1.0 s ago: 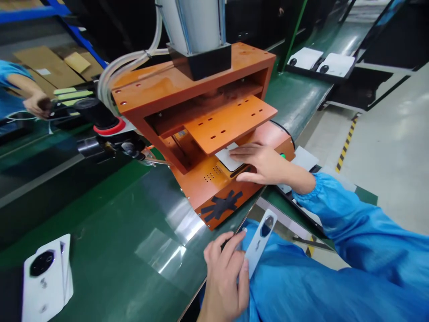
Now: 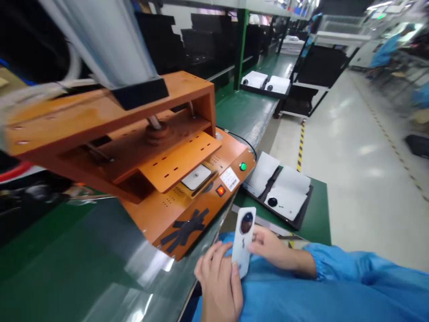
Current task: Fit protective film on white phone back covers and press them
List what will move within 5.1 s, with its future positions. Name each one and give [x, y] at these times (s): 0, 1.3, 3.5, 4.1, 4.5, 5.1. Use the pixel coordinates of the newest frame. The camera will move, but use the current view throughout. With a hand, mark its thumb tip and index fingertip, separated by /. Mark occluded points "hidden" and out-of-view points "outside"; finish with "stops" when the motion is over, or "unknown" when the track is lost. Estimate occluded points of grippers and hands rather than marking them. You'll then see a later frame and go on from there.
white phone back cover: [243, 240] [272, 204] stops
small round protective film: hidden outside hidden [138, 313] [103, 306] outside
left hand: [229, 266]/[235, 258] outside outside outside outside outside
right hand: [249, 244]/[237, 234] outside [171, 297]/[165, 310] outside [89, 315]/[95, 318] outside

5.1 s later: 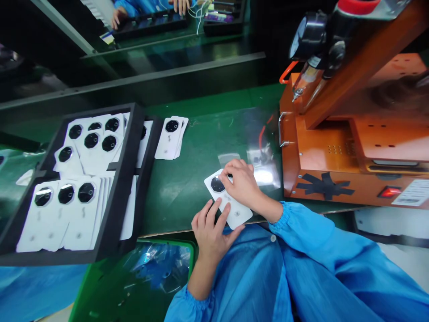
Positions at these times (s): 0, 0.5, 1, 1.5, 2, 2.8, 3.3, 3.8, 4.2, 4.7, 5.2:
white phone back cover: hidden hidden hidden hidden hidden hidden hidden hidden outside [394, 256] [400, 266]
white phone back cover: [228, 199] [228, 199] [229, 199] [229, 200] [282, 211] outside outside outside outside [375, 150] [369, 153]
left hand: [241, 223]/[230, 206] [241, 223]/[229, 206] [241, 223]/[229, 206] [236, 230]/[228, 208] [235, 219]/[238, 186] [398, 195]/[359, 179] [394, 192]/[356, 178] [423, 174]/[377, 163] outside/[410, 153] [301, 241]/[291, 254] [306, 252]/[299, 265]
right hand: [222, 176]/[223, 181] [222, 175]/[223, 180] [223, 175]/[224, 180] [247, 224]/[229, 210] [295, 228]/[281, 217] outside outside outside outside [409, 158]/[389, 147] [398, 158]/[382, 148]

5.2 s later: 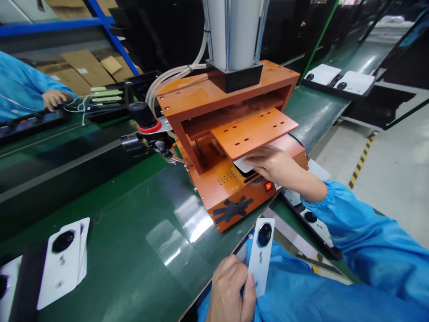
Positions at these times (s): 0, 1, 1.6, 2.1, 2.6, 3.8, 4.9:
white phone back cover: [261, 256] [262, 227] [327, 219] [321, 229] [321, 223] stops
white phone back cover: [61, 264] [61, 264] [61, 264] [61, 264] [61, 264] [61, 264] [63, 254]
small round protective film: hidden hidden hidden hidden hidden [146, 250] [183, 262]
left hand: [247, 275]/[247, 294] [242, 247]/[242, 254] [253, 265]/[254, 249] [258, 272]/[265, 266] [187, 278]/[180, 261] [153, 246]/[156, 240] [71, 243]/[46, 253]
right hand: [250, 166]/[243, 162] [303, 185]/[298, 173] [329, 221]/[327, 222] [327, 234]/[331, 231] [271, 248]/[266, 248] [155, 245]/[154, 244] [177, 261]/[171, 266]

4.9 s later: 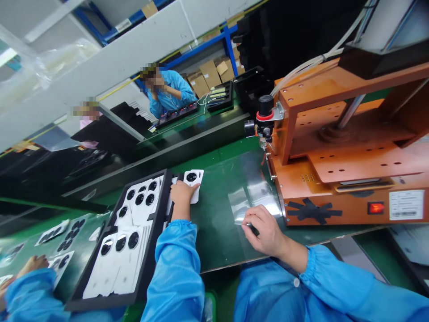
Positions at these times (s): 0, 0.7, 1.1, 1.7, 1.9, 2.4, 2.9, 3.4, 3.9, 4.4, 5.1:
white phone back cover: [191, 186] [244, 233] [247, 234] [246, 234] [247, 233] [245, 233] [245, 234] [271, 234] [266, 252] [325, 258] outside
small round protective film: [253, 229] [251, 208] [238, 218] [237, 219] [237, 219] [235, 219] hidden hidden hidden hidden hidden
left hand: [193, 182]/[185, 182] [237, 234]/[217, 219] [254, 260]/[242, 239] [255, 258]/[240, 239] [254, 258]/[241, 238] [253, 257]/[241, 238] [260, 264]/[253, 244] [264, 265]/[268, 235] [237, 229]/[243, 216] [219, 221]/[220, 209] [357, 198]/[337, 197]
right hand: [248, 226]/[245, 226] [244, 206]/[245, 210] [237, 210]/[238, 214] [237, 211]/[239, 216] [237, 212]/[239, 216] [237, 215]/[239, 209] [267, 264]/[255, 246] [291, 261]/[282, 250] [291, 274]/[281, 265] unknown

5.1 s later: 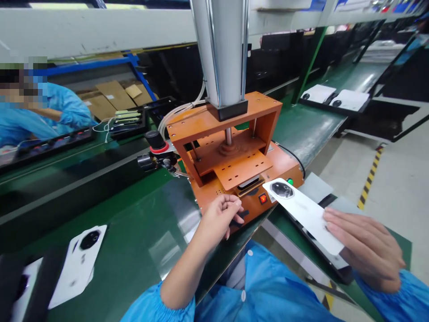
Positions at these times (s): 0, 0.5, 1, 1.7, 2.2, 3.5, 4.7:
white phone back cover: hidden [247, 174] [246, 242] [260, 240] [250, 235] [326, 243] hidden
white phone back cover: [303, 213] [270, 181] [239, 175] [242, 178] [242, 178] hidden hidden
left hand: [243, 198]/[238, 200] [240, 167]/[239, 163] [233, 263]/[238, 276] [240, 253]/[246, 258] [232, 249]/[234, 252] [269, 294]/[275, 290] [151, 253]/[150, 250]
right hand: [334, 244]/[322, 223] [286, 192]/[277, 188] [250, 177]/[242, 175] [279, 186]/[274, 175] [300, 193]/[289, 183] [330, 242]/[327, 236] [182, 282]/[175, 285]

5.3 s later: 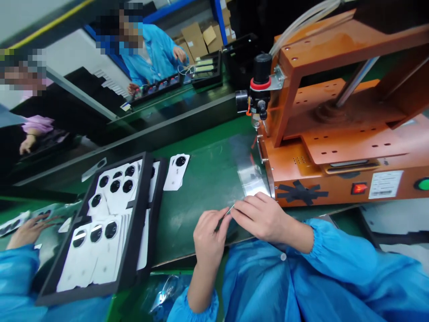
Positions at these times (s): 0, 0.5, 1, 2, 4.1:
white phone back cover: [176, 172] [176, 172] [176, 172] [179, 172] [231, 227]
small round protective film: [228, 212] [247, 230] [247, 216] [251, 212] hidden
clear film backing: [230, 208] [163, 268] hidden hidden hidden
left hand: [228, 217]/[229, 210] [159, 269]/[170, 263] unknown
right hand: [239, 217]/[234, 213] [235, 230]/[233, 232] [236, 217]/[237, 219] [242, 210]/[243, 215] [248, 207]/[241, 195]

